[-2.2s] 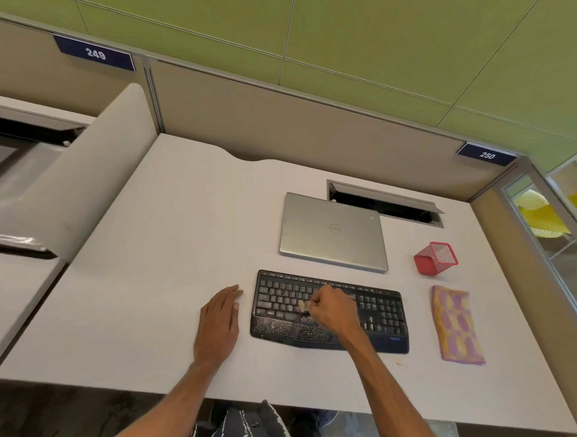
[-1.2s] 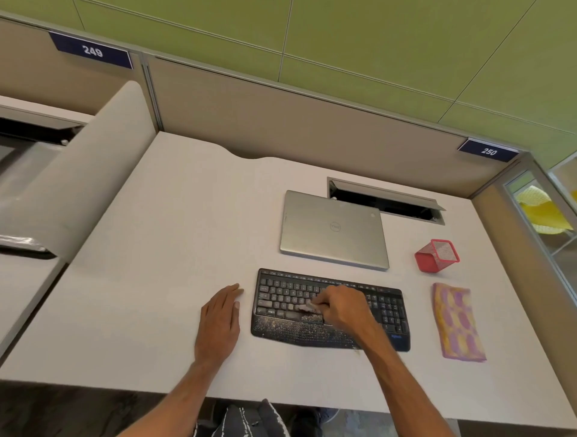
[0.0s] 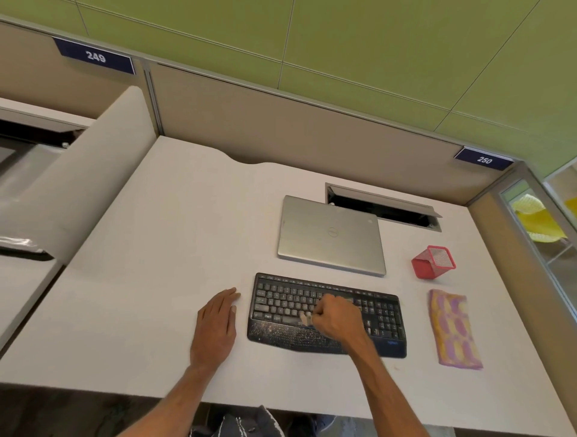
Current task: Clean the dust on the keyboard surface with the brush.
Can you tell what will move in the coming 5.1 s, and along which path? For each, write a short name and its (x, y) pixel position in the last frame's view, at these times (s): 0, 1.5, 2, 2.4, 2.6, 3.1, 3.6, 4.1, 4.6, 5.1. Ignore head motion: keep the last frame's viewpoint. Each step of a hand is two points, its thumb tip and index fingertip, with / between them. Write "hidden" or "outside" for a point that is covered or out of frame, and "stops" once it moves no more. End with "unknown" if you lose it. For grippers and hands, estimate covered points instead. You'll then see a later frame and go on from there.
small wooden cleaning brush: (307, 317) (315, 314) (318, 308) (318, 308) (314, 319) (317, 314) (328, 317) (332, 315) (330, 311) (326, 321)
left hand: (231, 309)/(238, 295) (231, 309)/(237, 295) (231, 309)/(238, 295) (231, 307)/(238, 295) (234, 307)/(240, 295) (240, 314)/(240, 300) stops
right hand: (313, 316)/(316, 321) (320, 307)/(316, 306) (324, 305)/(324, 311) (324, 307)/(324, 311) (320, 315)/(320, 320) (321, 313)/(321, 318) (335, 316)/(331, 313) (337, 311)/(336, 313) (336, 310)/(335, 314) (330, 320)/(328, 323)

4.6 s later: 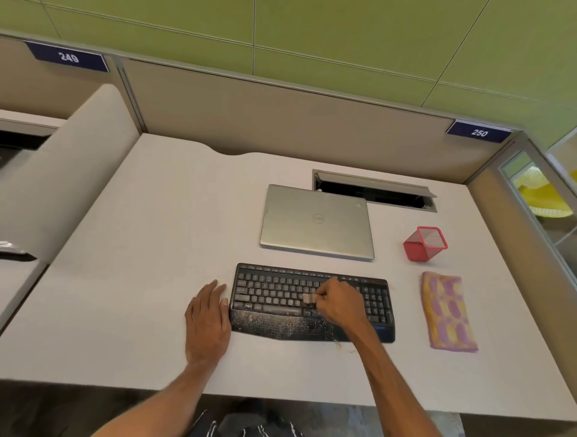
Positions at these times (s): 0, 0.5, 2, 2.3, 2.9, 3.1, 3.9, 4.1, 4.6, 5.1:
small wooden cleaning brush: (310, 298) (306, 308) (299, 303) (314, 304) (314, 303) (313, 304) (309, 304) (322, 308) (322, 304) (323, 297)
right hand: (316, 296)/(316, 301) (310, 307)/(309, 310) (306, 300)/(302, 301) (320, 302)/(319, 298) (320, 303)/(320, 309) (321, 303)/(319, 307) (315, 303)/(313, 300) (327, 307)/(330, 304) (330, 302)/(330, 306) (328, 298)/(329, 302)

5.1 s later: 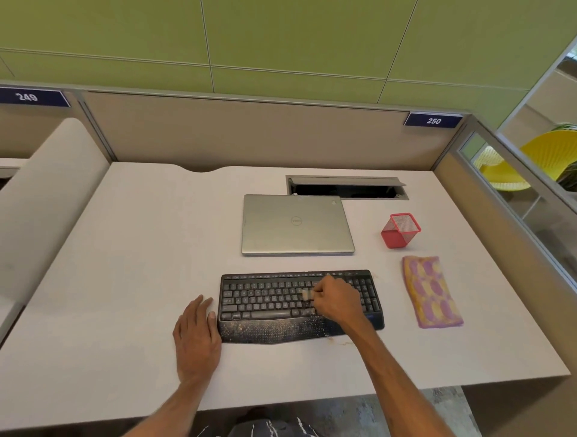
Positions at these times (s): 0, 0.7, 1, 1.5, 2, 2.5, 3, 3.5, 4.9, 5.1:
small wooden cleaning brush: (308, 295) (298, 303) (322, 306) (312, 297) (313, 304) (304, 313) (330, 291) (338, 293) (340, 297) (335, 312)
right hand: (313, 294)/(315, 298) (304, 300)/(301, 299) (327, 301)/(331, 299) (318, 297)/(319, 304) (318, 303)/(320, 310) (307, 308)/(310, 312) (338, 290)/(336, 291) (344, 293)/(345, 293) (347, 297)/(348, 301) (341, 313)/(346, 320)

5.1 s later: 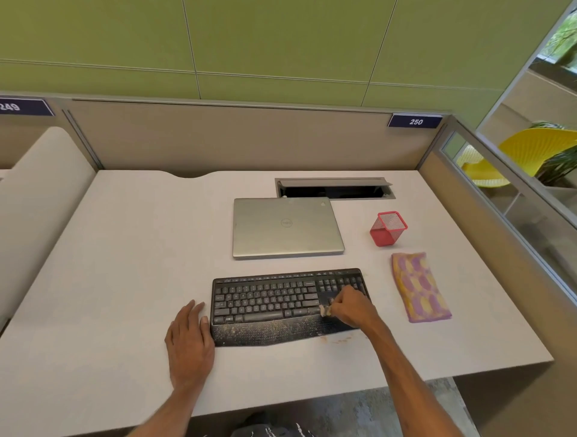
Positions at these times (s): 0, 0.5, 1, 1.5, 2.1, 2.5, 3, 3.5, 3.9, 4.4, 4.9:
small wooden cleaning brush: (326, 311) (324, 298) (328, 298) (325, 307) (313, 314) (313, 307) (312, 314) (322, 299) (307, 303) (312, 302) (312, 305)
right hand: (333, 311)/(337, 318) (331, 298)/(333, 304) (334, 297)/(335, 301) (327, 306)/(330, 306) (314, 311)/(319, 317) (317, 307)/(319, 308) (317, 311)/(318, 315) (329, 296)/(328, 295) (313, 297)/(311, 299) (323, 305)/(321, 309) (319, 305)/(320, 310)

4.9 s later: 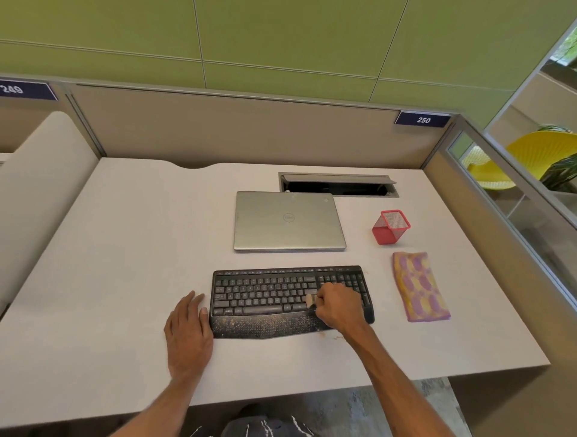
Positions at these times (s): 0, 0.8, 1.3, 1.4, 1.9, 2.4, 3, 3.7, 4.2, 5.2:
small wooden cleaning brush: (312, 300) (305, 312) (303, 307) (294, 306) (287, 306) (293, 300) (292, 307) (285, 302) (282, 313) (293, 308)
right hand: (319, 301)/(320, 305) (309, 309)/(312, 315) (313, 310)/(314, 314) (304, 307)/(306, 311) (295, 303)/(298, 314) (299, 298)/(300, 306) (296, 304)/(299, 307) (292, 303)/(292, 309) (286, 308)/(289, 312) (304, 312)/(303, 311)

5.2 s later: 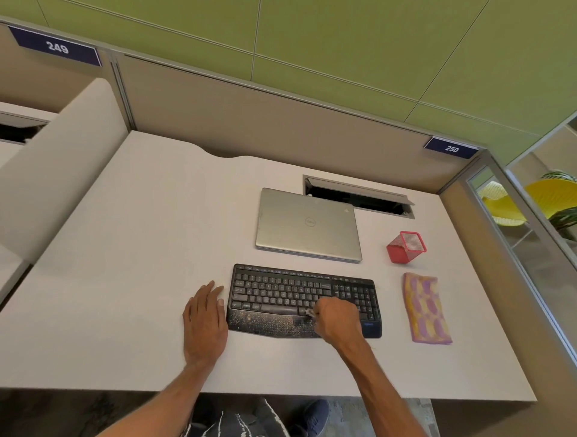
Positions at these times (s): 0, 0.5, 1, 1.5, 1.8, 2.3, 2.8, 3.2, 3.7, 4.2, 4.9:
small wooden cleaning brush: (311, 313) (298, 310) (293, 312) (281, 319) (291, 305) (284, 308) (279, 308) (275, 306) (269, 307) (263, 304) (265, 302)
right hand: (321, 318)/(320, 317) (305, 314)/(305, 319) (297, 317)/(299, 320) (288, 318)/(290, 325) (298, 308)/(298, 313) (292, 309)/(291, 317) (288, 313)/(288, 321) (283, 308)/(283, 316) (278, 314)/(278, 322) (270, 308)/(271, 316) (272, 301)/(272, 307)

